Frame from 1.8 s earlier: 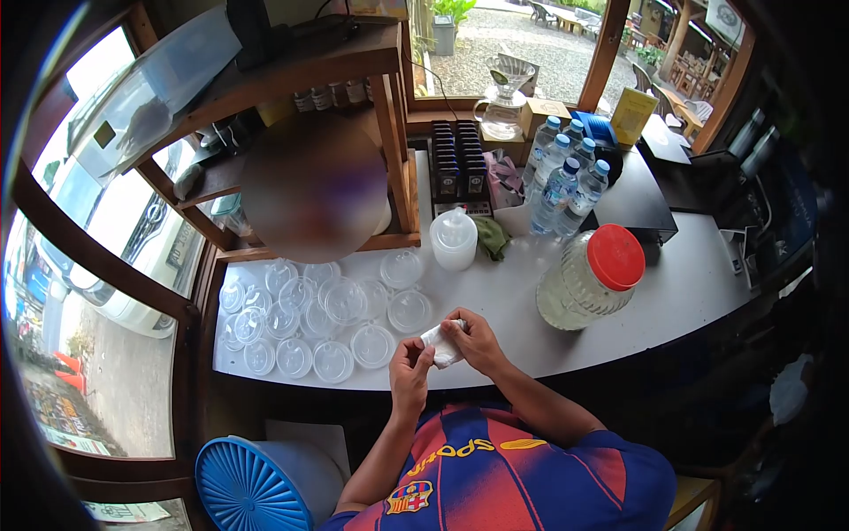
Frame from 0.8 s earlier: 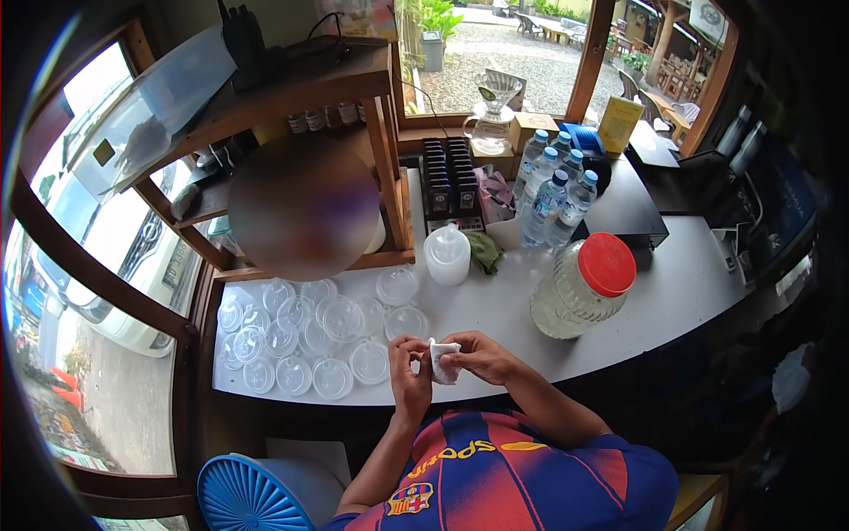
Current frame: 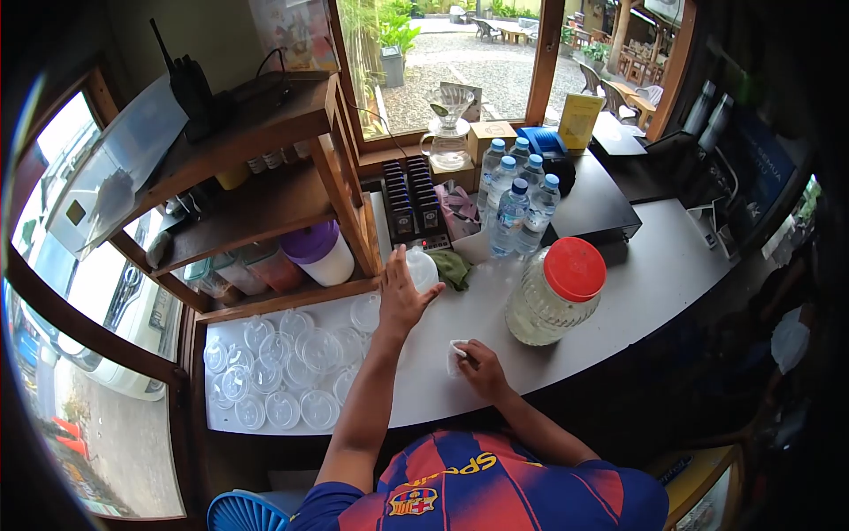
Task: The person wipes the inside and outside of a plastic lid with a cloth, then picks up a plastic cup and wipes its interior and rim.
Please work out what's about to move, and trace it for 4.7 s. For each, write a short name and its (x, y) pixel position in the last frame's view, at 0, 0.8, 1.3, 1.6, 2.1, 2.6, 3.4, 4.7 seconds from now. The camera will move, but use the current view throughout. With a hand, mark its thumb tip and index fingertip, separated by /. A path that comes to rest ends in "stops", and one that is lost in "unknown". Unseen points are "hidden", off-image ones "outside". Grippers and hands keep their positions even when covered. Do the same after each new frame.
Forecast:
small white wiping cloth: (456, 357) (459, 342) (418, 359) (428, 378) (424, 368) (405, 379) (403, 380) (414, 390)
clear round plastic lid: (418, 267) (429, 341) (424, 369) (432, 368) (424, 368) (409, 380) (379, 394) (400, 381)
left hand: (443, 284)/(404, 247) (458, 363)/(405, 311) (460, 393)/(394, 344) (466, 396)/(402, 340) (465, 391)/(391, 343) (449, 402)/(376, 358) (417, 412)/(345, 369) (439, 402)/(362, 353)
right hand: (462, 362)/(457, 348) (463, 352)/(455, 340) (423, 379)/(411, 363) (440, 366)/(414, 355) (438, 368)/(417, 352) (413, 383)/(392, 372) (412, 366)/(383, 370) (432, 380)/(406, 379)

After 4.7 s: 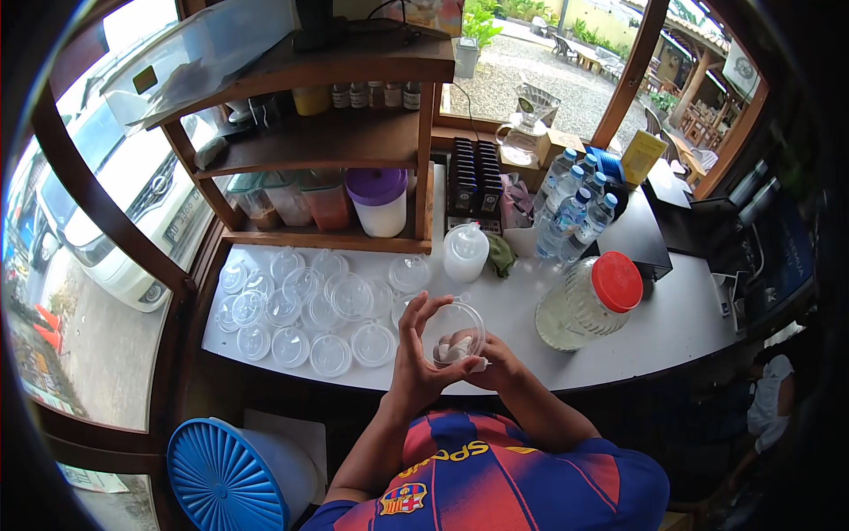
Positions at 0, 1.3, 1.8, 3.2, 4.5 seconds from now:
small white wiping cloth: (454, 350) (458, 335) (463, 331) (475, 342) (458, 345)
left hand: (481, 365)/(423, 297) (471, 363)/(441, 301) (468, 356)/(449, 298) (476, 366)/(452, 308) (463, 346)/(427, 300)
right hand: (476, 344)/(448, 338) (482, 317)/(440, 321) (483, 309)/(450, 312) (486, 328)/(472, 324) (465, 345)/(453, 333)

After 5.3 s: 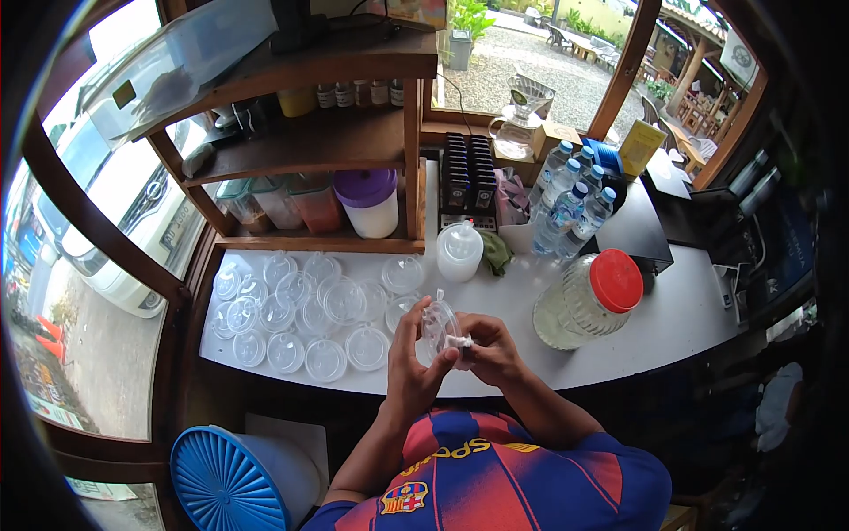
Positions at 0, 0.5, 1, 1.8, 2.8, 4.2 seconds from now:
small white wiping cloth: (458, 346) (432, 356) (454, 344) (488, 326) (483, 325) (444, 335)
clear round plastic lid: (439, 333) (438, 334) (440, 339) (449, 347) (423, 336) (425, 341)
left hand: (461, 353)/(426, 302) (405, 318)/(440, 303) (417, 327)/(440, 307) (408, 326)/(450, 313) (379, 319)/(426, 303) (390, 339)/(416, 306)
right hand: (472, 348)/(455, 342) (435, 367)/(428, 352) (441, 373)/(431, 369) (478, 332)/(476, 317) (488, 319)/(487, 305) (441, 340)/(442, 326)

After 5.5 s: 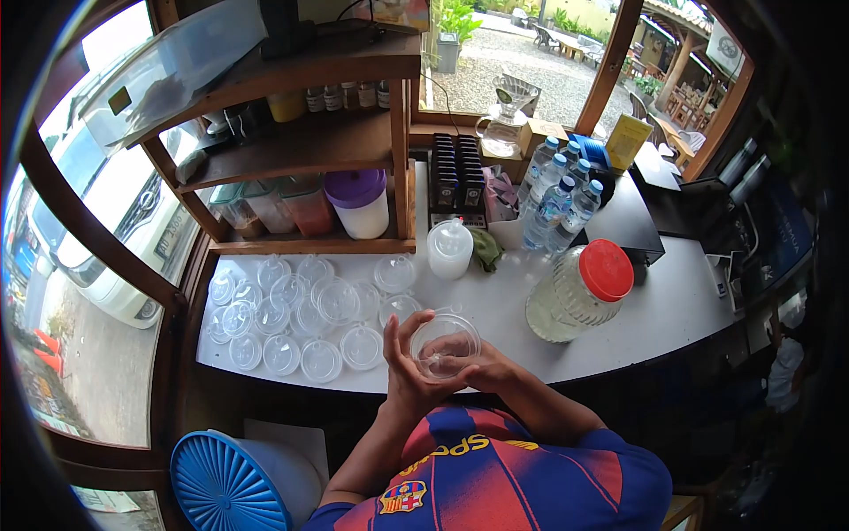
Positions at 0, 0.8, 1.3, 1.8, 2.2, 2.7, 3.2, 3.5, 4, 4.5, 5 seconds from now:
small white wiping cloth: (436, 361) (468, 345) (461, 344) (442, 367) (456, 355) (455, 345) (446, 359) (431, 351) (430, 342) (425, 345) (436, 341)
clear round plastic lid: (444, 346) (459, 349) (458, 350) (455, 355) (457, 353) (449, 354) (447, 362) (434, 354) (434, 349) (430, 350) (425, 347)
left hand: (477, 371)/(392, 317) (487, 376)/(426, 316) (488, 379)/(419, 322) (484, 380)/(418, 323) (486, 379)/(421, 323) (482, 381)/(409, 326) (477, 391)/(417, 336) (464, 378)/(393, 326) (462, 373)/(394, 319) (459, 375)/(388, 322) (456, 373)/(380, 319)
right hand: (437, 364)/(424, 358) (489, 322)/(464, 317) (470, 337)/(454, 319) (441, 366)/(430, 350) (452, 342)/(433, 330) (468, 329)/(452, 316) (439, 346)/(424, 328) (430, 346)/(412, 334) (425, 343)/(423, 323) (414, 354)/(418, 332) (458, 334)/(444, 324)

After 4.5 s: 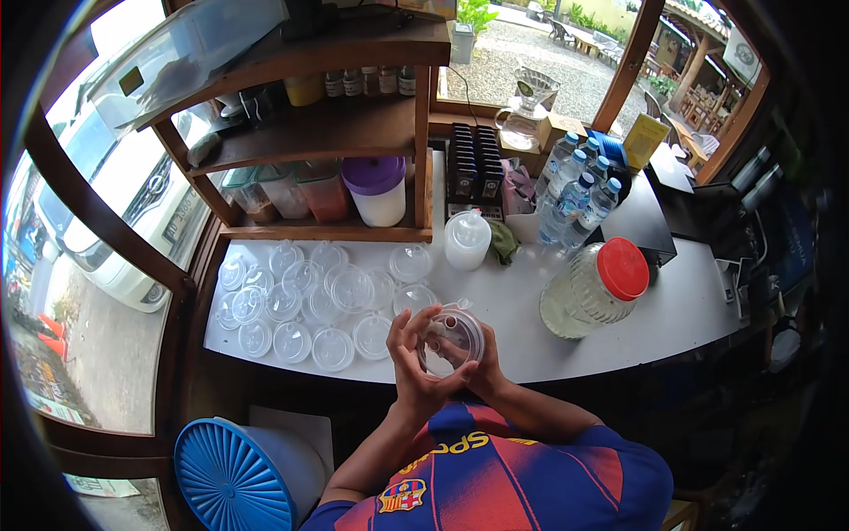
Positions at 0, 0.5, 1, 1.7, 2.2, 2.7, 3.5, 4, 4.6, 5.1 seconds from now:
small white wiping cloth: (443, 337) (457, 334) (467, 334) (494, 332) (500, 322) (491, 317) (493, 326) (468, 335) (474, 346) (450, 358)
clear round plastic lid: (450, 342) (446, 339) (459, 343) (478, 335) (480, 328) (482, 326) (480, 328) (476, 342) (466, 356) (416, 354)
left hand: (478, 368)/(409, 313) (476, 367)/(401, 310) (489, 371)/(420, 318) (503, 361)/(434, 302) (504, 354)/(442, 301) (505, 351)/(451, 299) (504, 355)/(454, 301) (504, 371)/(444, 310) (494, 378)/(432, 331) (455, 382)/(377, 329)
right hand: (432, 346)/(437, 323) (480, 327)/(465, 316) (474, 329)/(466, 323) (511, 326)/(500, 318) (515, 315)/(500, 306) (505, 302)/(490, 297) (510, 318)/(501, 313) (468, 355)/(458, 341) (480, 326)/(472, 322) (457, 354)/(448, 346)

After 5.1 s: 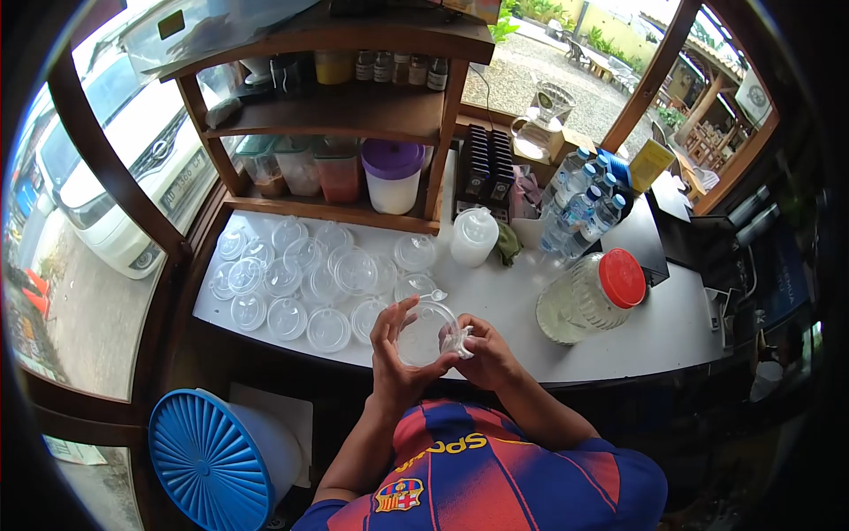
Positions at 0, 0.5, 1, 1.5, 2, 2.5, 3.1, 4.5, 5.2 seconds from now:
small white wiping cloth: (458, 342) (471, 318) (474, 357) (540, 382) (550, 393) (451, 419) (364, 437) (444, 378) (505, 319)
clear round plastic lid: (427, 335) (420, 332) (478, 334) (514, 360) (518, 372) (431, 385) (347, 398) (419, 390) (422, 304)
left hand: (462, 366)/(391, 305) (390, 336)/(404, 332) (452, 345)/(464, 340) (495, 375)/(501, 370) (501, 391)/(507, 383) (401, 406)/(411, 401) (322, 426)/(335, 424) (396, 406)/(408, 403) (399, 318)/(407, 315)
right hand: (466, 339)/(456, 331) (476, 313)/(471, 305) (490, 373)/(483, 363) (544, 385)/(538, 380) (554, 397)/(550, 391) (466, 430)/(454, 426) (379, 451)/(372, 444) (436, 383)/(438, 369) (506, 321)/(504, 314)

